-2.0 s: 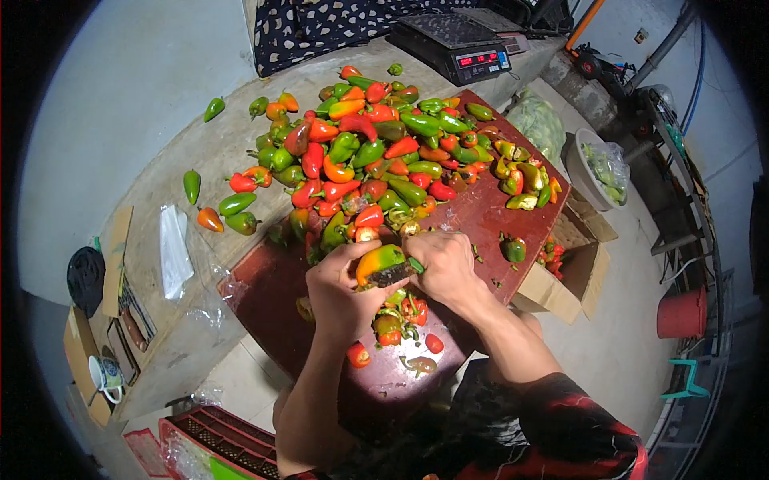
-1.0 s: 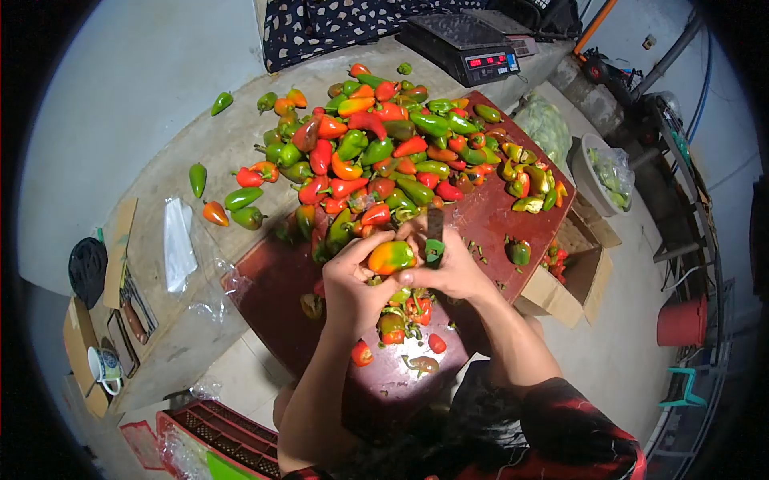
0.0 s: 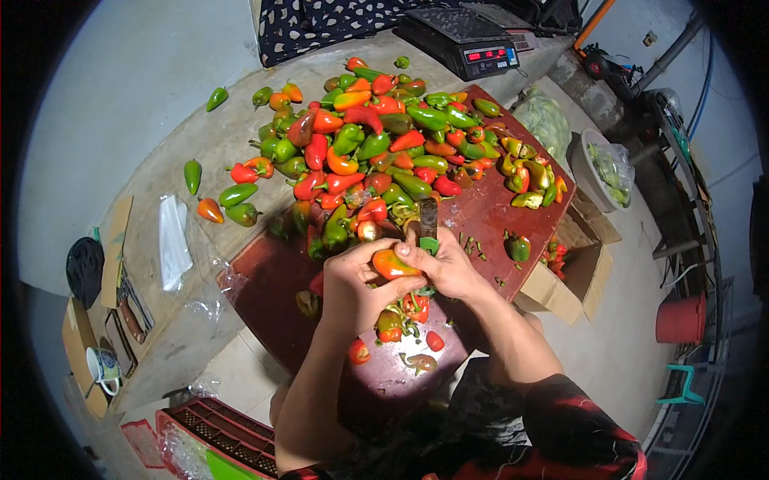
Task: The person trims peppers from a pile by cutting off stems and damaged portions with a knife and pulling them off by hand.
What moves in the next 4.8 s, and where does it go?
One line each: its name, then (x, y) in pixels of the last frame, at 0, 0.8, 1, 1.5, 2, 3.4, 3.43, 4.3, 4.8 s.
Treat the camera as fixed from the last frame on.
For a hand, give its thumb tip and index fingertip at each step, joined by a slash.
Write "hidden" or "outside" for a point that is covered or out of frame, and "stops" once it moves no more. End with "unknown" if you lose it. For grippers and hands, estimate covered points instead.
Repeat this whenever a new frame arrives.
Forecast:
green-handled knife: (429, 235) (440, 229) (433, 238) (458, 230) (585, 234) (463, 263) (465, 262) (517, 218) (514, 223)
orange and green pepper: (394, 264) (387, 257) (388, 254) (431, 211) hidden hidden hidden hidden hidden
plump green pepper: hidden hidden hidden (404, 258) (404, 258) hidden hidden (493, 215) (482, 215)
left hand: (419, 279)/(405, 249) (366, 238)/(385, 237) (358, 234)/(378, 242) (340, 225)/(367, 241) (248, 245)/(270, 231) (274, 401)/(272, 400) (274, 402)/(271, 400) (291, 377)/(288, 378) (285, 428)/(270, 407)
right hand: (392, 252)/(410, 257) (406, 241)/(408, 251) (393, 265)/(399, 251) (461, 191)/(431, 218) (621, 210)/(603, 210) (420, 265)/(407, 253) (421, 264)/(409, 251) (498, 236)/(507, 204) (493, 237)/(503, 204)

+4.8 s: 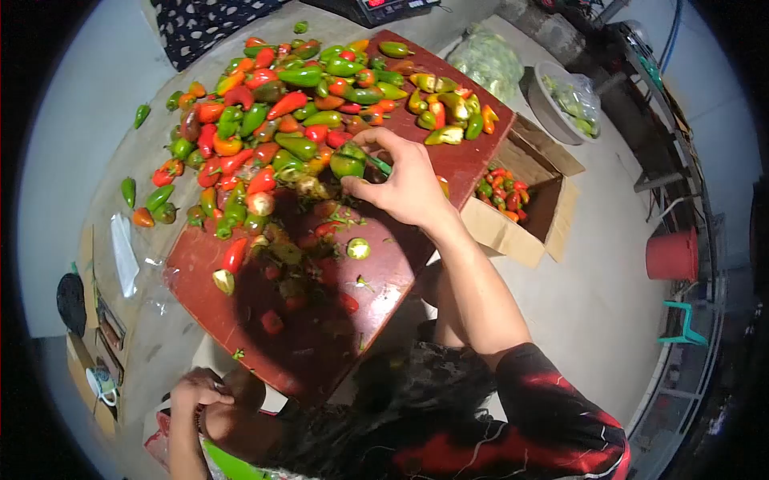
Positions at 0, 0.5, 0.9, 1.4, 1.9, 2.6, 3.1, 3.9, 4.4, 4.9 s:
green-handled knife: (376, 162) (295, 186) (293, 198) (286, 190) (297, 162) (279, 189) (285, 175) (306, 149) (275, 185) (310, 189)
plump green pepper: (347, 162) (264, 203) (252, 213) (252, 212) (251, 218) (267, 222) (264, 201) (280, 204) (254, 214) (273, 225)
left hand: (230, 402)/(221, 384) (248, 211)/(258, 190) (249, 228)/(233, 194) (249, 224)/(235, 195) (249, 238)/(230, 206) (264, 236)/(241, 210) (231, 214)/(251, 193) (229, 216)/(261, 203) (217, 216)/(248, 215) (237, 221)/(259, 236)
right hand: (349, 184)/(358, 144) (262, 230)/(264, 198) (279, 209)/(286, 201) (285, 198)/(288, 194) (268, 194)/(286, 186) (251, 195)/(259, 209) (248, 198)/(268, 170) (285, 144)/(282, 175) (238, 217)/(256, 179) (271, 179)/(281, 194)

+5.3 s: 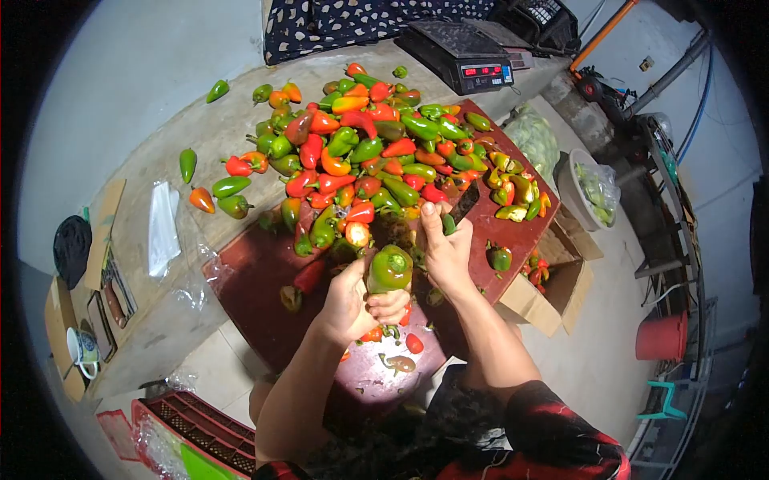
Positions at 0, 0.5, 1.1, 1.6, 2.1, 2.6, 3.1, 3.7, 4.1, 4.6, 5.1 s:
green-handled knife: (454, 216) (417, 258) (450, 220) (453, 211) (433, 217) (442, 226) (454, 238) (603, 236) (593, 222) (569, 209) (523, 209)
plump green pepper: (389, 270) (385, 270) (373, 268) (384, 237) (383, 233) (376, 241) (351, 251) (443, 258) (497, 262) (549, 264) (549, 264)
left hand: (372, 247)/(395, 285) (367, 244)/(381, 282) (371, 251)/(376, 290) (362, 240)/(370, 233) (371, 252)/(365, 223) (369, 253)/(374, 236) (372, 249)/(379, 244) (378, 262)/(380, 277) (474, 218)/(480, 204) (463, 158)/(479, 141) (439, 188)/(433, 173)
right hand: (428, 203)/(428, 231) (385, 262)/(401, 249) (405, 219)/(435, 239) (411, 217)/(421, 226) (406, 235)/(400, 206) (418, 233)/(409, 235) (432, 273)/(423, 244) (592, 227)/(597, 229) (579, 213)/(580, 219) (560, 203)/(565, 205) (507, 210)/(518, 222)

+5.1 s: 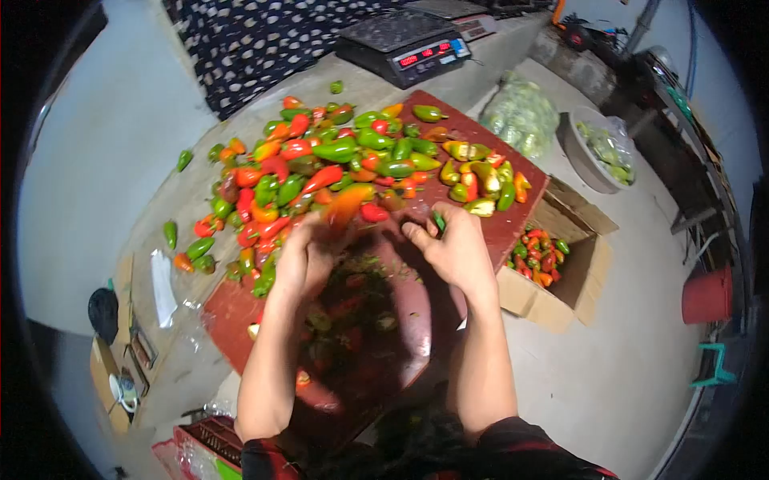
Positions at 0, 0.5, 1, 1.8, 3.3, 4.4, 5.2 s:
green-handled knife: (437, 220) (325, 270) (302, 293) (346, 240) (306, 285) (292, 289) (340, 254)
long orange-red pepper: (345, 206) (251, 288) (254, 302) (242, 315) hidden (260, 312) (245, 316)
small orange and olive pepper: hidden hidden hidden hidden hidden (276, 301) (248, 282)
left hand: (327, 223)/(332, 204) (261, 299)/(255, 268) (272, 314)/(255, 290) (253, 332)/(241, 302) (279, 324)/(267, 321) (279, 312)/(260, 291) (241, 294)/(248, 272)
right hand: (411, 228)/(435, 236) (310, 274)/(324, 277) (298, 294)/(304, 291) (340, 246)/(348, 244) (305, 294)/(311, 286) (274, 325)/(271, 299) (316, 261)/(331, 259)

